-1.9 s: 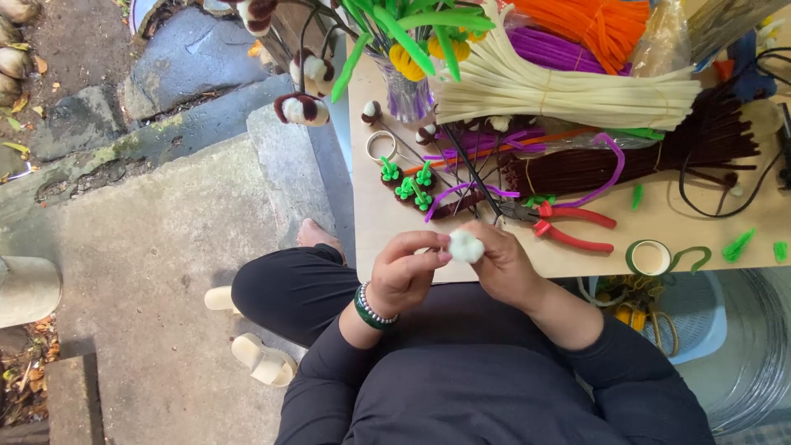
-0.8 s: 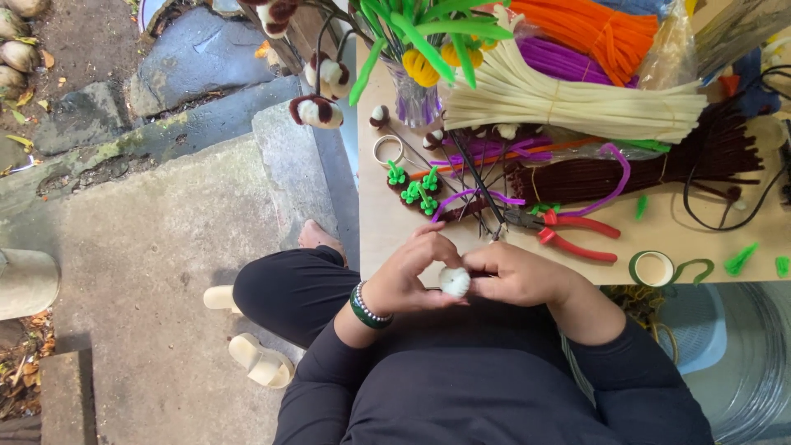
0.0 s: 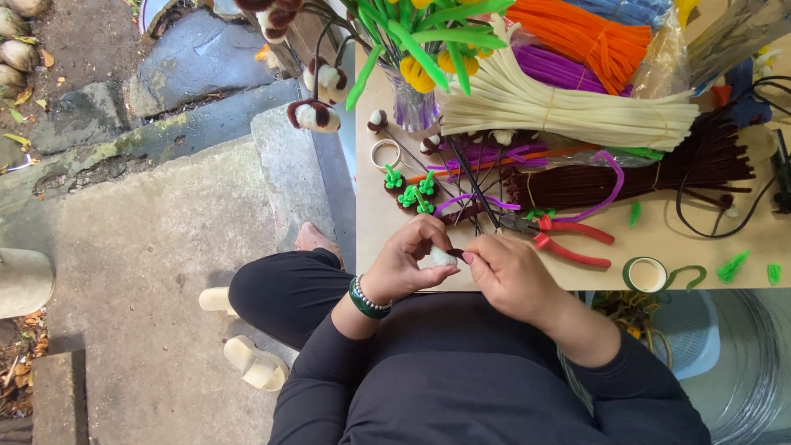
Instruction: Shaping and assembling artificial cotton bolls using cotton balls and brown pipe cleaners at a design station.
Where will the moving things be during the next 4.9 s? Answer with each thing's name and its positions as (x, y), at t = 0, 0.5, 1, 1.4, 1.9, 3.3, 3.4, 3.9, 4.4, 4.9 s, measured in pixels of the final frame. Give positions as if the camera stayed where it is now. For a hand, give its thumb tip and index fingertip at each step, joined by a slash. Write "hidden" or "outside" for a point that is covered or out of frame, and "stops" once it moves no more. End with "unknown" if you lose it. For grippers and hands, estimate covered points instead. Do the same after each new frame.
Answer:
white pipe-cleaner cotton boll with brown stem: (442, 257) (454, 252) (454, 247) (461, 248) (458, 247) (462, 234) (464, 236) (461, 248) (460, 252) (463, 254)
left hand: (459, 273)/(448, 248) (458, 263)/(449, 232) (453, 248)/(451, 236) (456, 252)/(453, 240) (453, 246)/(453, 237) (449, 239)/(449, 219) (457, 248)/(455, 219) (459, 263)/(460, 229) (460, 259)/(462, 230) (455, 251)/(460, 233)
right hand: (469, 255)/(461, 257) (465, 258)/(458, 245) (463, 248)/(463, 246) (471, 239)/(462, 249) (468, 241)/(460, 246) (473, 246)/(469, 238) (474, 243)/(470, 241) (469, 256)/(471, 255) (463, 266)/(463, 233) (464, 267)/(467, 237)

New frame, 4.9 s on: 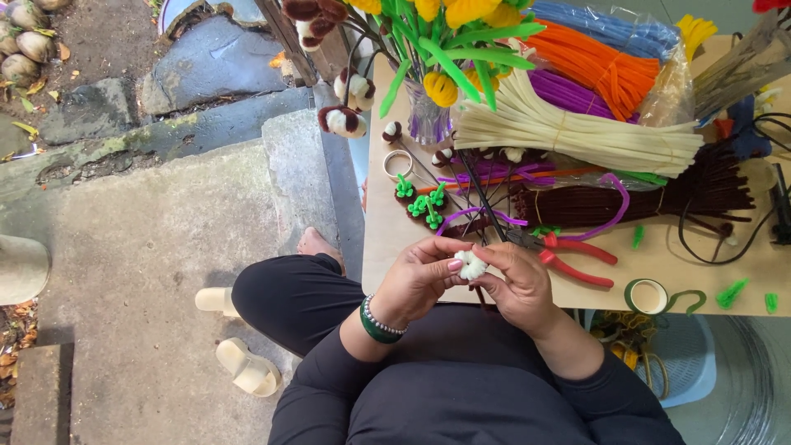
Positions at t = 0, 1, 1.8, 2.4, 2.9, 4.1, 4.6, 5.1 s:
white pipe-cleaner cotton boll with brown stem: (470, 265) (475, 264) (483, 249) (481, 251) (476, 245) (479, 256) (474, 267) (478, 258)
left hand: (462, 261)/(468, 244) (473, 277)/(477, 248) (480, 255)/(478, 230) (478, 251)/(480, 240) (471, 235)/(474, 234) (476, 250)/(475, 244) (472, 255)/(473, 251) (478, 256)/(476, 244)
right hand: (470, 277)/(475, 247) (473, 275)/(482, 255) (488, 256)/(495, 238) (486, 252)/(486, 241) (485, 250)/(488, 234) (484, 259)/(484, 242) (481, 265)/(477, 256) (486, 254)/(483, 245)

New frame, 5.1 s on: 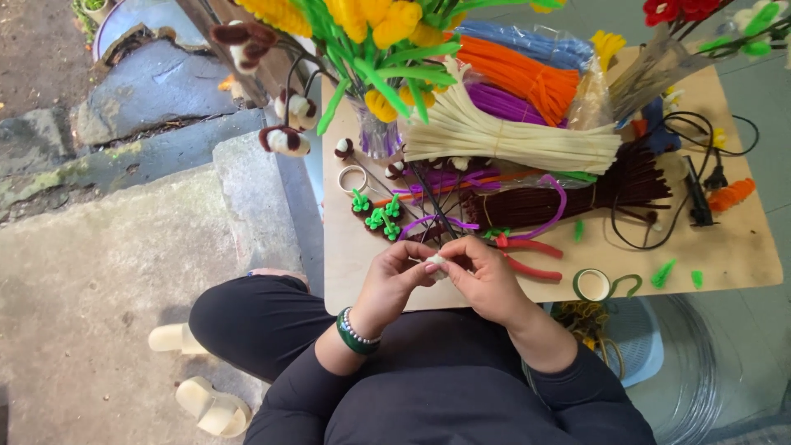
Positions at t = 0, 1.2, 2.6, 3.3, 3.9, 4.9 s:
white pipe-cleaner cotton boll with brown stem: (436, 266) (419, 264) (432, 273) (427, 266) (430, 272) (422, 271)
left hand: (436, 264)/(434, 253) (421, 276)/(421, 247) (433, 279)/(442, 262) (429, 274)/(432, 251) (434, 284)/(437, 257) (430, 288)/(431, 252)
right hand: (443, 261)/(440, 252) (441, 268)/(436, 260) (438, 270)/(440, 269) (442, 280)/(430, 288) (435, 282)/(435, 274) (439, 277)/(437, 270)

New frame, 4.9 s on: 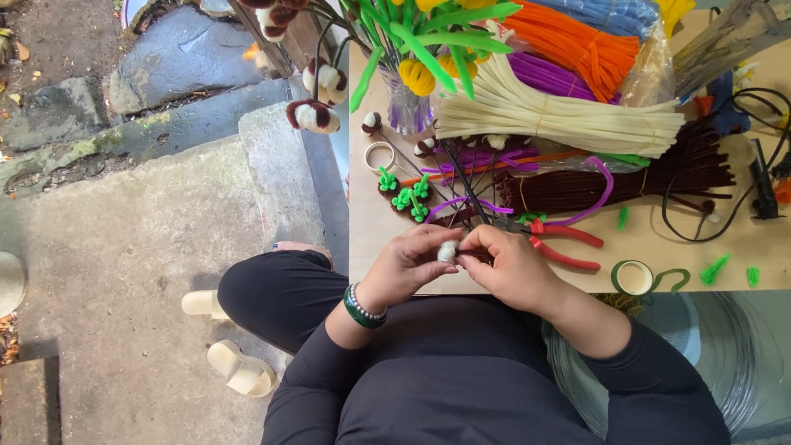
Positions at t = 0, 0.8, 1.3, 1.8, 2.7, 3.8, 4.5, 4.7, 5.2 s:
left hand: (455, 271)/(458, 233) (457, 258)/(462, 242) (455, 244)/(453, 243) (466, 287)/(467, 228) (452, 255)/(470, 245) (456, 253)/(467, 239) (464, 270)/(472, 246) (467, 267)/(466, 237) (448, 266)/(449, 235)

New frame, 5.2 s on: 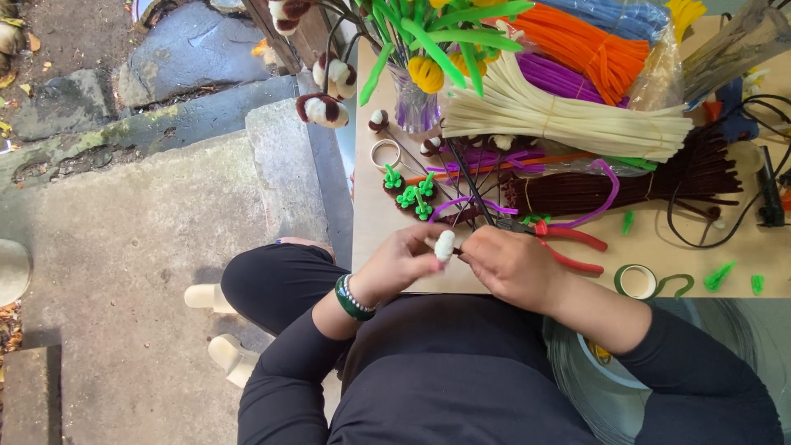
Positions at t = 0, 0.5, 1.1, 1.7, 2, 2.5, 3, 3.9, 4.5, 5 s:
white pipe-cleaner cotton boll with brown stem: (444, 246) (445, 255) (444, 257) (439, 251) (446, 252) (443, 264) (443, 255) (440, 234) (449, 238) (461, 256)
left hand: (450, 266)/(453, 236) (457, 264)/(456, 240) (455, 280)/(461, 244) (444, 257)/(444, 241) (453, 277)/(461, 236) (442, 274)/(449, 250) (439, 249)/(453, 242) (451, 229)/(445, 224) (451, 244)/(469, 251) (468, 263)/(458, 258)
right hand: (463, 258)/(463, 257) (469, 261)/(478, 261) (465, 264)/(479, 263) (459, 257)/(461, 256) (467, 256)/(476, 259) (462, 261)/(469, 261) (461, 262)/(468, 263) (455, 247)/(461, 241) (462, 243)/(459, 266) (484, 242)/(476, 230)

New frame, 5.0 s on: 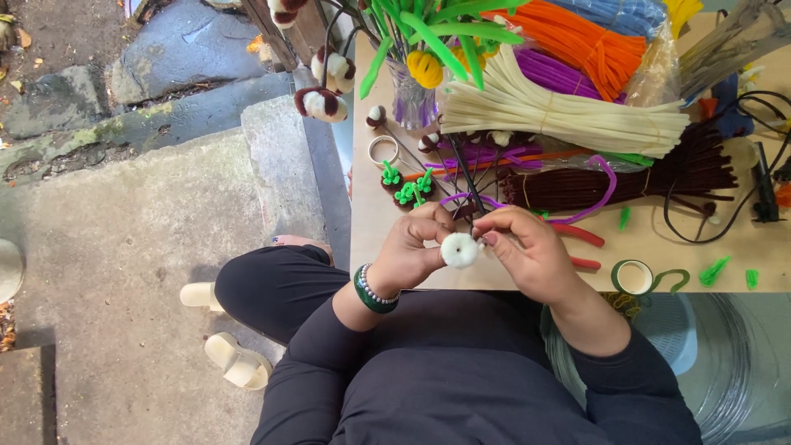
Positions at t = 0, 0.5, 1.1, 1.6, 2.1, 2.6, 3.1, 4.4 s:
white pipe-cleaner cotton boll with brown stem: (460, 250) (458, 232) (469, 223) (464, 257) (466, 243) (478, 223) (471, 249) (462, 244)
left hand: (467, 257)/(457, 252) (479, 247)/(457, 243) (473, 234)/(480, 233) (491, 268)/(487, 264) (467, 249)/(467, 252) (472, 241)/(479, 228) (461, 243)/(469, 241) (460, 251)/(457, 235)
right hand: (483, 235)/(475, 224) (481, 244)/(474, 228) (470, 242)/(469, 250) (473, 264)/(461, 234) (458, 266)/(474, 249) (487, 234)/(503, 226) (451, 264)/(479, 236) (467, 252)/(467, 228)

